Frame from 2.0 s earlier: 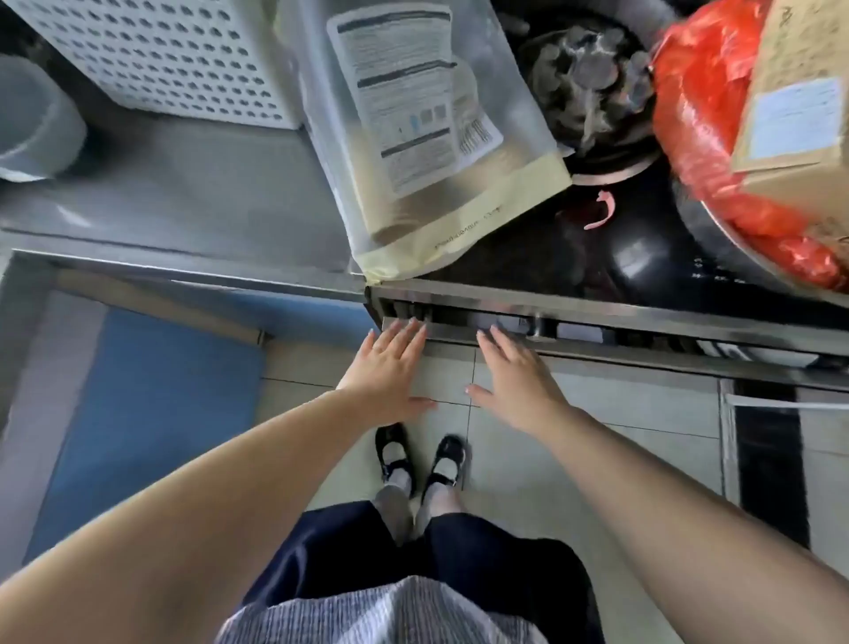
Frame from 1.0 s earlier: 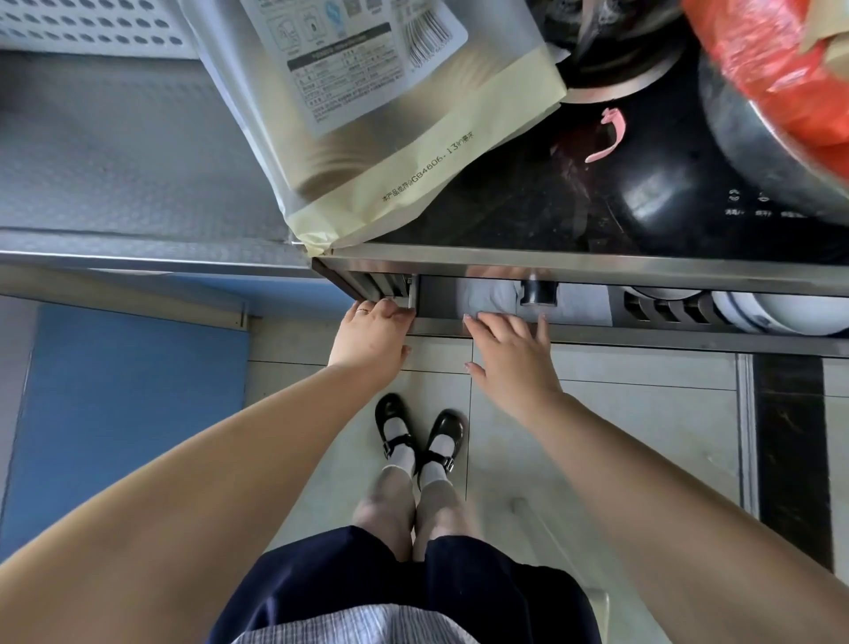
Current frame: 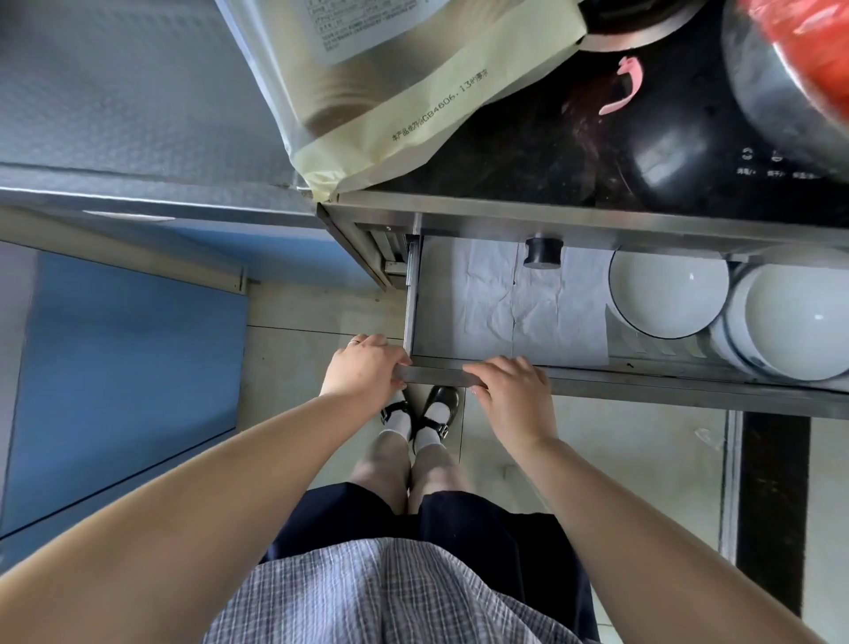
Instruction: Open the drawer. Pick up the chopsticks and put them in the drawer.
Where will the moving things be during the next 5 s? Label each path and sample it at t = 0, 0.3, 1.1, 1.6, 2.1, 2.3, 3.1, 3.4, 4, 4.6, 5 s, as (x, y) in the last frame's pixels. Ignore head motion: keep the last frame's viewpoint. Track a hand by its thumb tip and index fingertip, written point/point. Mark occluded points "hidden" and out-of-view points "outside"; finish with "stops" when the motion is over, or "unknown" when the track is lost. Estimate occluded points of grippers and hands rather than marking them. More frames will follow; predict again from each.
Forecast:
stainless steel drawer: (617, 332) (617, 346) (638, 351) stops
left hand: (404, 377)/(408, 359) (401, 403)/(404, 383) (399, 406)/(402, 372) (140, 372)/(118, 330) outside outside outside outside outside unknown
right hand: (476, 397)/(469, 374) (473, 422)/(467, 398) (459, 406)/(460, 375) (184, 339)/(180, 285) outside outside outside outside outside unknown

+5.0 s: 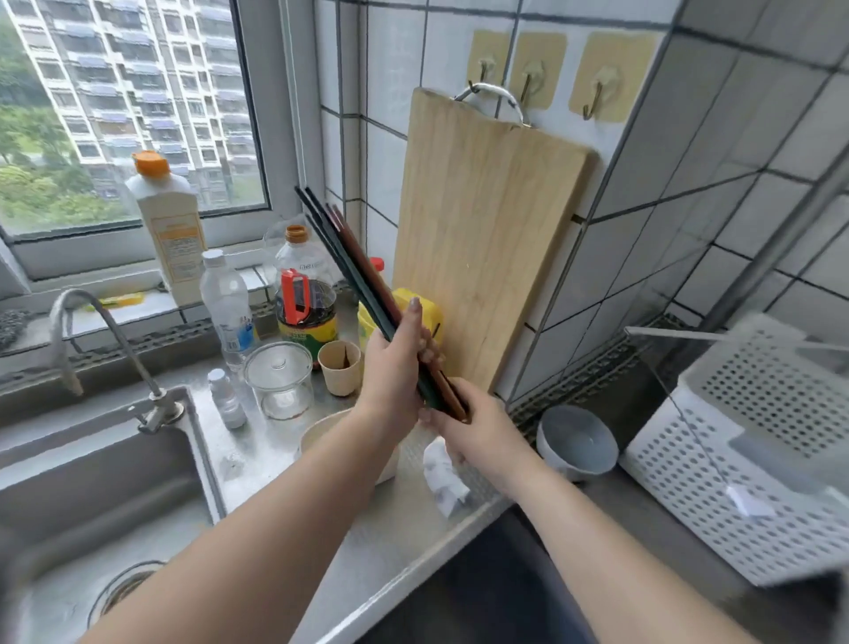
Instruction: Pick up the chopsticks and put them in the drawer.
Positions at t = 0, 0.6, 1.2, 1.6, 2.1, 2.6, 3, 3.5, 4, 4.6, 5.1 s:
large bunch of teal, black and red chopsticks: (385, 312) (609, 589) outside outside outside outside outside outside outside outside outside
left hand: (420, 298)/(413, 334) (703, 636)/outside outside outside outside outside outside unknown
right hand: (418, 406)/(418, 390) outside outside outside outside outside outside outside outside outside outside

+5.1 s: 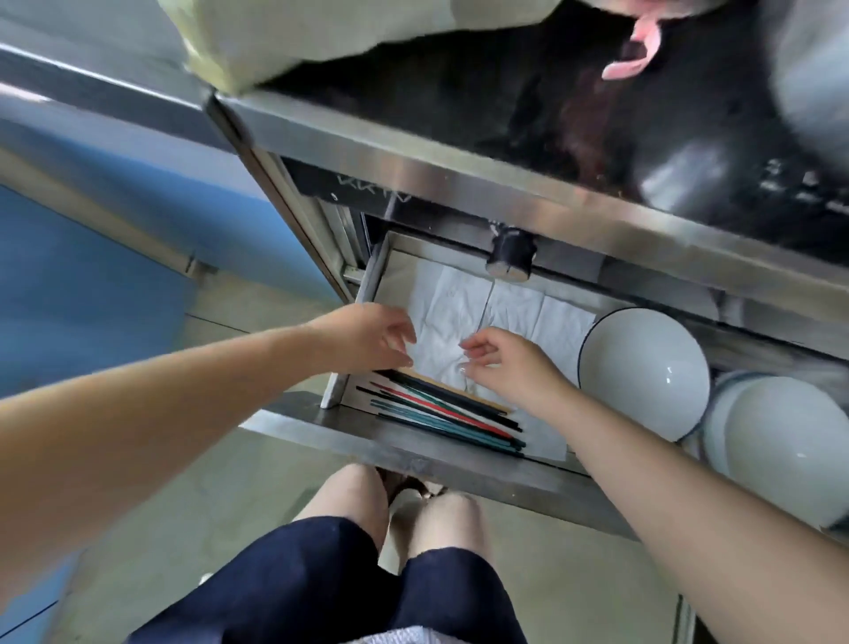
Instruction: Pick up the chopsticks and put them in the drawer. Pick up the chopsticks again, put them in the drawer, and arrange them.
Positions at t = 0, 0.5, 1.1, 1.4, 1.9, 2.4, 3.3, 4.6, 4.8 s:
small bunch of red, orange and black chopsticks: hidden hidden hidden hidden hidden hidden hidden (481, 351) (463, 344)
left hand: (408, 359)/(413, 346) (77, 246)/(47, 209) unknown
right hand: (456, 367)/(458, 346) (134, 211)/(88, 134) unknown

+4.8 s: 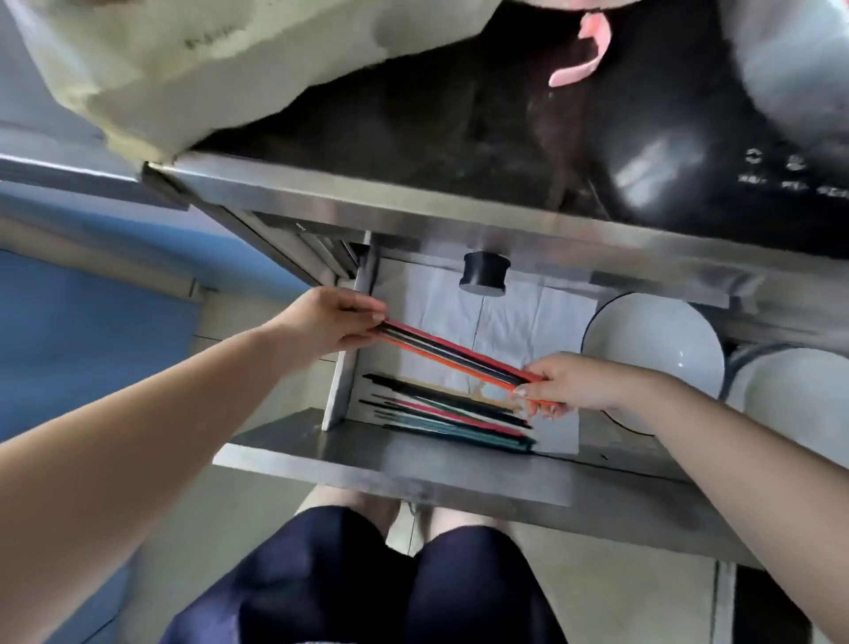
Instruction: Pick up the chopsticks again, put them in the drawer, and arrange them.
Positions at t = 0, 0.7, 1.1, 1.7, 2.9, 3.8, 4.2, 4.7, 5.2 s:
small bunch of red, orange and black chopsticks: (454, 356) (447, 371) (451, 378) (458, 382) (445, 378) stops
left hand: (382, 316)/(388, 310) (409, 356)/(417, 353) (408, 363)/(405, 360) (417, 371)/(422, 359) (394, 385)/(401, 387) (390, 395)/(395, 401) stops
right hand: (514, 391)/(520, 404) (492, 389)/(503, 388) (489, 396)/(496, 386) (484, 379)/(487, 372) (469, 419)/(479, 403) (471, 425)/(477, 418) (476, 422)/(480, 416) (477, 415)/(479, 402) (479, 412)/(482, 410)

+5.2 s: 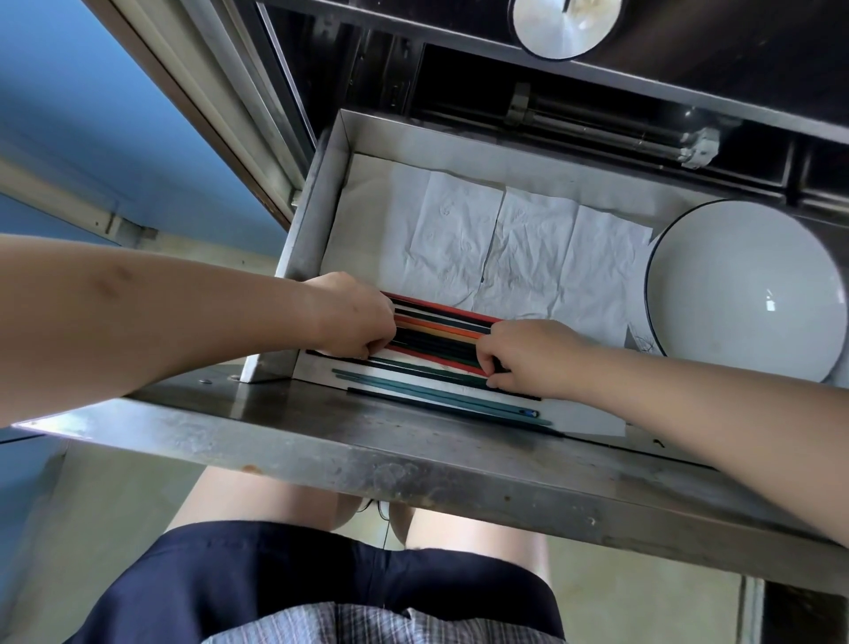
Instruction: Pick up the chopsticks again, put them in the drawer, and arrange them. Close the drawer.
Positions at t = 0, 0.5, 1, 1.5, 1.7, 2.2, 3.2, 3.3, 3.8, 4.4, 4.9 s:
stainless steel drawer: (597, 332) (597, 332) (597, 332) (597, 332) (597, 332) (597, 332) (597, 332) (622, 353) (630, 347) (630, 322) (626, 305)
small bunch of red, orange and black chopsticks: (438, 317) (441, 316) (441, 314) (440, 316) (440, 316) (459, 301) stops
left hand: (364, 342)/(363, 353) (376, 334)/(379, 339) (390, 317)/(390, 316) (389, 340)/(394, 317) (388, 336)/(390, 324) (381, 329)/(393, 318) (234, 477)/(241, 507) (243, 452)/(263, 478) (266, 331)/(316, 349) (346, 147)/(354, 154) (377, 18)/(385, 87)
right hand: (487, 376)/(491, 373) (480, 360)/(483, 352) (480, 331)/(482, 315) (475, 343)/(481, 319) (480, 356)/(486, 345) (484, 345)/(479, 335) (550, 489)/(473, 536) (550, 456)/(484, 528) (564, 361)/(495, 439) (569, 293)/(515, 295) (592, 158)/(539, 190)

